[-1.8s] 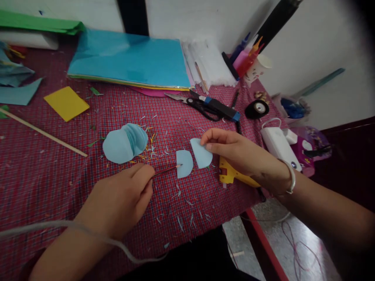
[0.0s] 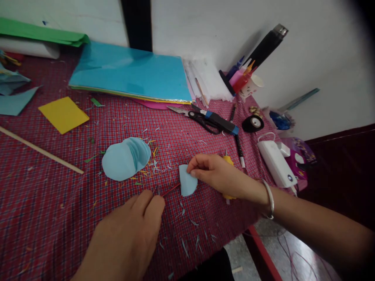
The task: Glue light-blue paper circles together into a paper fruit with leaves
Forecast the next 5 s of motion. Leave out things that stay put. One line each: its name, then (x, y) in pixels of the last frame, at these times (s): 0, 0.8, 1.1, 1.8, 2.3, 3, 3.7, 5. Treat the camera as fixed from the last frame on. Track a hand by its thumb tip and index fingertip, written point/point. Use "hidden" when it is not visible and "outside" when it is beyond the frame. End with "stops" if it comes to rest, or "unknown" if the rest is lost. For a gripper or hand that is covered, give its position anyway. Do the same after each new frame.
folded light-blue paper circle: (188, 180) (188, 180) (188, 180) (188, 180) (196, 168) (190, 180) stops
right hand: (192, 173)/(188, 175) (193, 173)/(188, 175) (193, 173)/(188, 176) (194, 173)/(182, 175) (197, 164)/(191, 166) (192, 173)/(182, 172) stops

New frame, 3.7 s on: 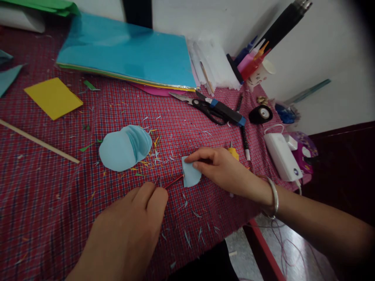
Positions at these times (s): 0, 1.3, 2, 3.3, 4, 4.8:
folded light-blue paper circle: (192, 172) (191, 172) (190, 171) (188, 170) (200, 162) (235, 217)
red pencil: (167, 187) hidden (164, 197) (169, 208) (167, 201) hidden
right hand: (194, 164)/(183, 163) (194, 164)/(183, 163) (194, 165)/(184, 162) (194, 169)/(183, 161) (208, 162)/(195, 152) (242, 207)/(252, 223)

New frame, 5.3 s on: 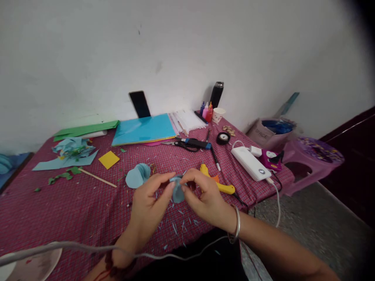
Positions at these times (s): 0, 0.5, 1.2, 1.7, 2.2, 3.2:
folded light-blue paper circle: (178, 190) (174, 179) (167, 178) (165, 185) (169, 185) (172, 189)
left hand: (172, 184)/(176, 176) (168, 179)/(173, 181) (158, 173)/(155, 182) (165, 181)/(160, 191) (166, 182)/(162, 193) (174, 195)/(174, 195)
right hand: (183, 188)/(180, 188) (180, 183)/(174, 182) (166, 190)/(172, 193) (172, 183)/(171, 201) (172, 202)/(170, 186) (182, 205)/(177, 199)

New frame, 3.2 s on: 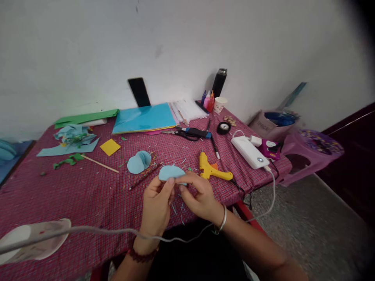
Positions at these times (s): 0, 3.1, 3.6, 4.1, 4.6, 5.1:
yellow hot glue gun: (210, 170) (209, 168) (193, 139) stops
right hand: (182, 187)/(177, 181) (216, 173)/(215, 168) (198, 143)/(198, 140) (177, 149)/(172, 145) (142, 161)/(140, 153) (147, 160)/(140, 155)

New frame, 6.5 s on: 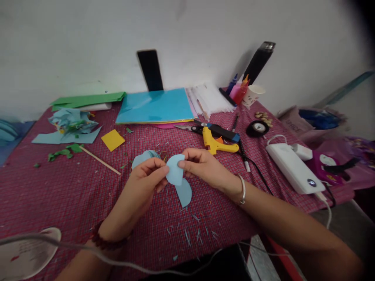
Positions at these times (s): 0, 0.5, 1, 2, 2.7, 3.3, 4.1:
folded light-blue paper circle: (184, 193) (184, 193) (184, 193) (184, 193) (184, 215) (150, 223) (150, 223)
folded light-blue paper circle: (175, 169) (173, 170) (175, 167) (191, 177) (180, 159) stops
red pencil: (153, 182) (153, 182) (153, 182) (153, 182) (153, 182) (154, 182) (149, 208)
yellow hot glue gun: (216, 144) (216, 144) (216, 144) (216, 144) (216, 144) (214, 143) (216, 175)
left hand: (171, 166)/(166, 173) (161, 160)/(168, 169) (172, 172)/(165, 172) (162, 182)/(164, 182) (163, 220)/(180, 214) (141, 199)/(148, 189) (144, 220)/(141, 218)
right hand: (175, 165)/(183, 167) (174, 167)/(179, 169) (179, 160)/(178, 164) (190, 174)/(194, 170) (208, 166)/(207, 164) (222, 149)/(212, 134) (219, 183)/(210, 161)

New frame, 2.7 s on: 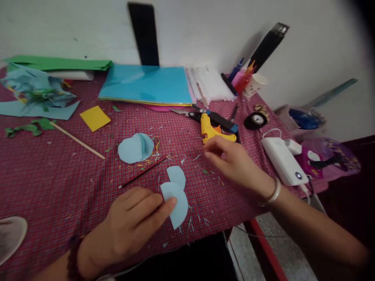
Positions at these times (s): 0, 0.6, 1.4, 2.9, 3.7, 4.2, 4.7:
folded light-blue paper circle: (176, 205) (137, 212) (137, 212) (177, 179) stops
red pencil: (142, 173) (143, 169) (135, 198) (155, 191) (149, 203) (150, 188) (151, 175)
yellow hot glue gun: (213, 132) (210, 132) (213, 164) (212, 180) (201, 178) (202, 180) (204, 184)
left hand: (153, 210)/(172, 204) (127, 187)/(137, 177) (131, 210)/(127, 208) (136, 209)/(142, 198) (126, 215)/(131, 208) unknown
right hand: (205, 155)/(203, 153) (218, 139)/(210, 122) (214, 173)/(207, 150) (210, 189)/(206, 181) (197, 191)/(198, 184) (198, 194)/(198, 185) (199, 197)/(201, 189)

